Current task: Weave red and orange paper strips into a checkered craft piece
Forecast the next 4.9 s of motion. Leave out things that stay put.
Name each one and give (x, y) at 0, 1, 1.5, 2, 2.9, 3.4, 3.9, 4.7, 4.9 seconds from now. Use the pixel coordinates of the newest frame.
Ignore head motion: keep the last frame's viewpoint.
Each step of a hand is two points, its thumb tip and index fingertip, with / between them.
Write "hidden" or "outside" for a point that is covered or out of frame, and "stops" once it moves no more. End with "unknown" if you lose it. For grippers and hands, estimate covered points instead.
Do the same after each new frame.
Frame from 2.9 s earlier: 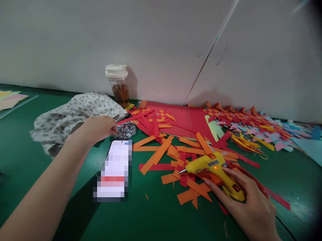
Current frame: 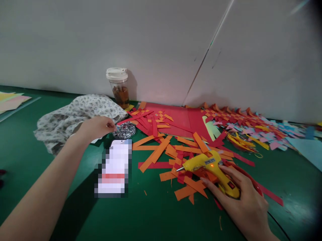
yellow hot glue gun: (211, 165) (212, 165) (223, 164) (281, 161) (287, 178) stops
small googly eye: hidden hidden hidden hidden (196, 187) (176, 172) (174, 171) (177, 172) (177, 172)
right hand: (208, 179)/(222, 166) (208, 179)/(224, 166) (215, 181)/(232, 168) (274, 165)/(306, 164) (203, 189)/(196, 187) (182, 172)/(174, 167) (180, 172)/(172, 167) (185, 176)/(176, 168) (185, 178)/(177, 170)

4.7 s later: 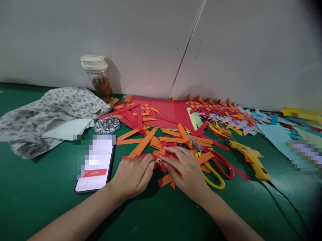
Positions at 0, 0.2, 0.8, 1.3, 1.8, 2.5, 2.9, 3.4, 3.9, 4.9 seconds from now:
right hand: (167, 164)/(159, 157) (167, 165)/(160, 159) (168, 168)/(158, 162) (167, 169)/(158, 162) (169, 167)/(158, 159) (174, 170)/(166, 165) (175, 170)/(168, 168) (174, 172)/(168, 170) (174, 171)/(167, 171) (178, 167)/(179, 168)

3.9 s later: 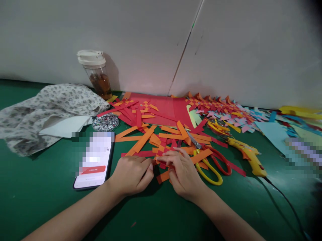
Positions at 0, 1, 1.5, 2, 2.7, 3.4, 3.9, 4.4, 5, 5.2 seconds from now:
red and orange woven paper fish: (160, 155) (164, 157) (166, 156) (166, 152) (160, 149) (131, 77) (147, 110) stops
small googly eye: hidden (158, 159) (158, 159) (158, 156) (149, 146) (121, 77) hidden hidden hidden hidden
orange paper strip: hidden hidden hidden hidden hidden (173, 142) (173, 142) (175, 145) (176, 135) (182, 155)
left hand: (151, 166)/(152, 165) (150, 163)/(150, 163) (149, 163)/(146, 169) (171, 163)/(165, 177) (160, 154)/(158, 165) (133, 89)/(134, 98) (160, 127)/(149, 130) (180, 149)/(175, 147) (157, 134)/(157, 147) (162, 150)/(162, 162)
right hand: (173, 168)/(166, 167) (177, 164)/(177, 164) (176, 169)/(174, 174) (177, 177)/(178, 188) (188, 178)/(184, 184) (213, 153)/(209, 156) (212, 150)/(209, 147) (184, 151)/(183, 154) (215, 138)/(215, 137) (215, 143)/(213, 125)

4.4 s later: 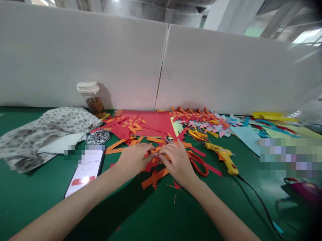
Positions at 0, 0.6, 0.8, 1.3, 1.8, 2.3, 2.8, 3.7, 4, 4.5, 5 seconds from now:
orange paper strip: (154, 151) (150, 142) (158, 158) (159, 164) (153, 170) (155, 163) (157, 159) (159, 160) (156, 158) (149, 150) (155, 159)
left hand: (156, 153)/(154, 153) (134, 141)/(135, 152) (140, 154)/(141, 165) (147, 165)/(147, 165) (134, 152)/(139, 164) (147, 165)/(138, 165) (145, 162)/(137, 164) (145, 160)/(139, 161) (143, 159)/(137, 160) (136, 153)/(131, 155) (143, 158)/(137, 160)
right hand: (160, 155)/(161, 158) (185, 143)/(188, 142) (182, 146)/(183, 132) (162, 161)/(166, 151) (158, 166)/(162, 157) (165, 160)/(171, 152) (176, 151)/(181, 149) (184, 148)/(185, 147) (196, 141)/(194, 140) (248, 139)/(254, 134) (171, 152)/(164, 149)

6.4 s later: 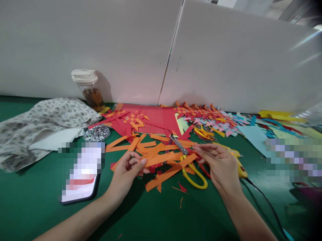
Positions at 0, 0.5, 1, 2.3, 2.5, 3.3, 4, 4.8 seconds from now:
orange paper strip: (160, 159) (160, 159) (162, 163) (160, 159) (160, 160) (160, 160) (160, 166) (149, 192)
left hand: (146, 160)/(139, 161) (146, 160)/(139, 162) (152, 167)/(142, 163) (145, 160)/(145, 157) (146, 160)/(145, 161) (146, 160)/(145, 161) (146, 162)/(147, 168) (160, 179)/(158, 182)
right hand: (197, 149)/(201, 146) (204, 145)/(195, 151) (170, 164)/(179, 153) (177, 158)/(180, 153) (176, 159)/(181, 153) (176, 159)/(182, 153) (173, 161)/(179, 156) (171, 164)/(174, 159)

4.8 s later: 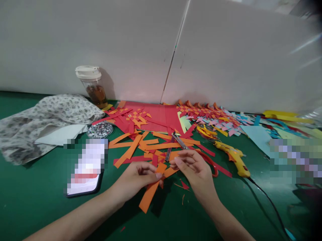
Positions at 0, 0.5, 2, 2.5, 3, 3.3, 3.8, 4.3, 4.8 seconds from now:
orange paper strip: (152, 188) (154, 191) (161, 156) stops
left hand: (163, 175)/(161, 178) (165, 176)/(165, 180) (148, 156)/(147, 150) (147, 155)/(147, 153) (146, 154)/(145, 149) stops
right hand: (175, 161)/(178, 157) (167, 168)/(172, 160) (176, 158)/(178, 149) (176, 159)/(176, 156) (177, 157)/(176, 156) (177, 157)/(176, 156) stops

